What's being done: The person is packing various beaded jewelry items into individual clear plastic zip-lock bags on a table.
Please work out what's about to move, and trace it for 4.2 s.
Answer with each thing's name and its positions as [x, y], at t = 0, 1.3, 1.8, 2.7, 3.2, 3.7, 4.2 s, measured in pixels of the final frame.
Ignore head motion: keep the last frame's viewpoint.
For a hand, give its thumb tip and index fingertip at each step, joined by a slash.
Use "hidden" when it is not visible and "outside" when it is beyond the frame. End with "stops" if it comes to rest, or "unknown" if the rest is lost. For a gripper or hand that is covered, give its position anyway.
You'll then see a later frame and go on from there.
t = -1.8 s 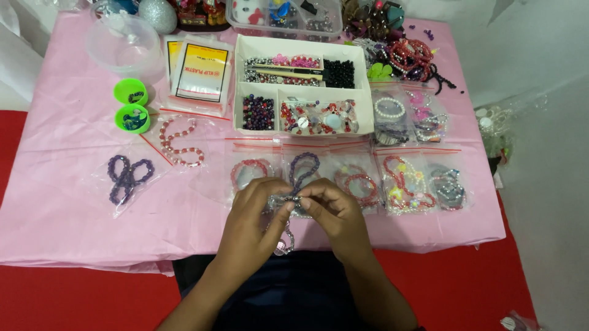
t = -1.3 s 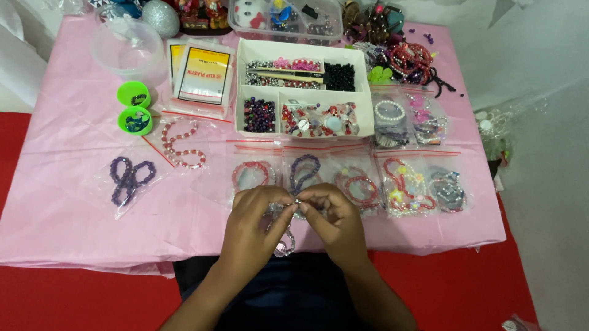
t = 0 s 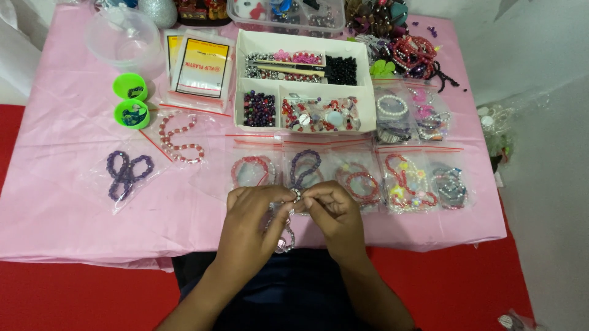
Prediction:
right hand: [305, 201]/[305, 197] [301, 203]/[298, 198] [303, 201]/[301, 197] [307, 197]/[306, 193] [305, 197]/[302, 194] [304, 187]/[298, 188] [307, 190]/[300, 190]

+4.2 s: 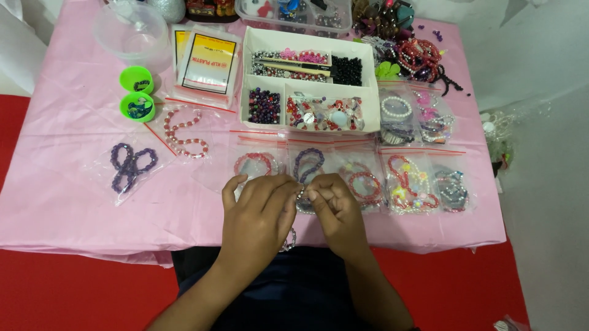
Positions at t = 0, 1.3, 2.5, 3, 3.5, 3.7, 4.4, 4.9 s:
left hand: [296, 194]/[298, 187] [289, 191]/[288, 191] [291, 194]/[290, 193] [290, 194]/[289, 192] [291, 192]/[289, 191] [282, 192]/[281, 188] [284, 197]/[293, 195] [290, 196]/[291, 192]
right hand: [311, 188]/[305, 188] [306, 196]/[301, 188] [300, 194]/[299, 190] [301, 195]/[299, 196] [304, 193]/[299, 194] [303, 192]/[298, 192] [299, 193]/[296, 193] [299, 194]/[296, 192]

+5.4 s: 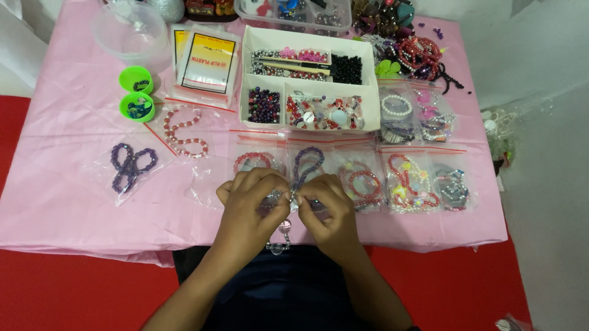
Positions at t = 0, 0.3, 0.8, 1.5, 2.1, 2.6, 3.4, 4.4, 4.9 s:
silver and clear bead necklace: [285, 224] [286, 224] [287, 220] [318, 235] [373, 194] [393, 182] [329, 182] [324, 136] [315, 128]
clear zip-lock bag with red seal: [214, 180] [214, 180] [214, 180] [229, 197] [225, 198] [290, 231] [290, 257] [289, 178] [286, 166]
left hand: [289, 197]/[287, 199] [288, 194]/[288, 198] [296, 218]/[288, 201] [232, 210]/[239, 177] [227, 189]/[236, 181] [308, 225]/[302, 212] [310, 223]/[313, 227] [292, 155]/[310, 121] [294, 153]/[307, 124]
right hand: [299, 195]/[296, 196] [298, 196]/[296, 197] [302, 198]/[301, 203] [331, 235]/[316, 236] [383, 189]/[359, 185] [414, 169]/[363, 181] [362, 151]/[330, 155] [336, 127]/[322, 89] [326, 107]/[318, 87]

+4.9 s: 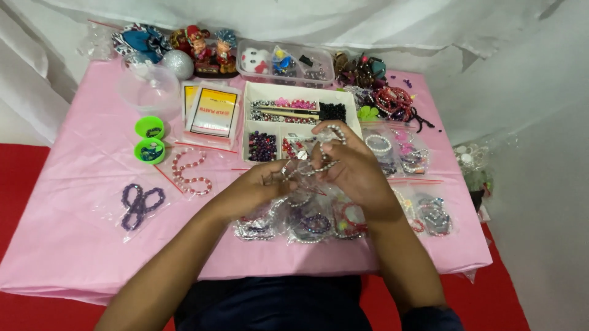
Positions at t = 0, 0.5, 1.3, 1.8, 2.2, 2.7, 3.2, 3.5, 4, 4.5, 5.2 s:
silver and clear bead necklace: [315, 163] [310, 164] [306, 174] [308, 172] [301, 179] [298, 175] [296, 176] [294, 178] [291, 184] [288, 180] [287, 174]
clear zip-lock bag with red seal: [293, 195] [290, 187] [294, 191] [296, 190] [296, 181] [293, 179] [293, 179] [292, 179] [290, 182] [289, 179] [288, 176]
left hand: [297, 185]/[307, 160] [293, 177]/[301, 154] [296, 188]/[303, 161] [301, 191]/[307, 185] [285, 169]/[296, 165] [293, 179]/[299, 161] [287, 178]/[295, 158] [289, 175]/[299, 155] [284, 175]/[291, 156] [278, 171]/[290, 160] [285, 165]/[296, 156]
right hand: [323, 146]/[315, 130] [328, 143]/[326, 128] [309, 158]/[300, 139] [323, 143]/[324, 125] [319, 143]/[321, 129] [306, 156]/[309, 138] [320, 147]/[315, 138] [321, 148]/[310, 138] [319, 154]/[307, 144] [313, 152]/[299, 147] [309, 149]/[305, 148]

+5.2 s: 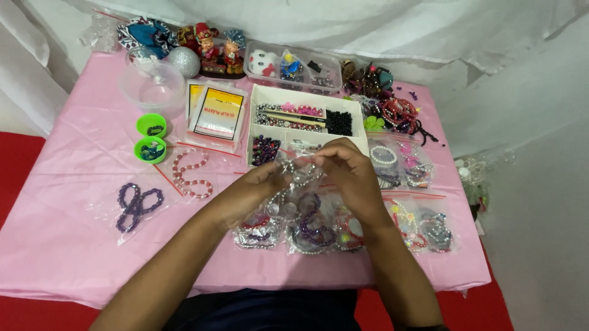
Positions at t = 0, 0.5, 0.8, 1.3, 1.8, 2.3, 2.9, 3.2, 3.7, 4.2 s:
silver and clear bead necklace: [294, 184] [298, 175] [296, 175] [304, 175] [296, 174] [295, 175] [292, 175] [294, 176] [310, 166] [311, 173]
clear zip-lock bag with red seal: [294, 186] [298, 176] [297, 174] [305, 171] [297, 171] [297, 171] [293, 174] [295, 174] [313, 158] [312, 166]
left hand: [293, 175]/[302, 165] [295, 186]/[299, 165] [294, 178]/[293, 162] [295, 183]/[297, 168] [290, 172]/[286, 169] [277, 168]/[284, 149] [288, 169]/[290, 156] [274, 158]/[279, 153] [290, 182]/[292, 167] [289, 175]/[293, 152]
right hand: [317, 159]/[314, 158] [323, 153]/[325, 135] [307, 172]/[309, 165] [311, 161]/[309, 165] [318, 162]/[320, 159] [317, 163]/[317, 157] [303, 172]/[304, 166] [316, 156]/[313, 159] [346, 140]/[341, 147] [344, 144]/[337, 148]

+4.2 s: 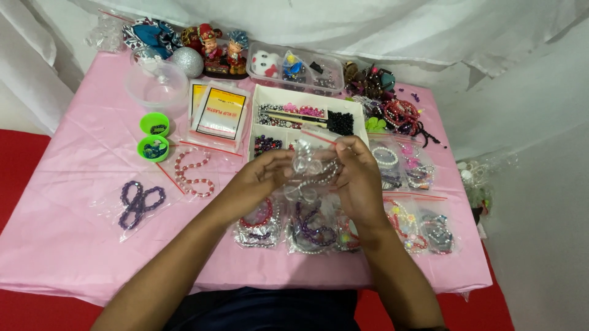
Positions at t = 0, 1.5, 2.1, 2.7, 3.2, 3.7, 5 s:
silver and clear bead necklace: [311, 173] [295, 187] [293, 192] [293, 197] [291, 197] [285, 192] [294, 164]
clear zip-lock bag with red seal: [312, 165] [295, 181] [293, 187] [293, 193] [291, 191] [287, 186] [294, 162]
left hand: [289, 174]/[293, 152] [276, 158]/[274, 166] [290, 174]/[285, 173] [295, 181]/[291, 180] [291, 178]/[288, 177] [275, 166]/[275, 169] [261, 151]/[275, 140]
right hand: [343, 144]/[336, 148] [317, 156]/[306, 161] [298, 181]/[296, 175] [298, 181]/[296, 180] [296, 183]/[295, 182] [304, 178]/[302, 178] [307, 170]/[304, 166]

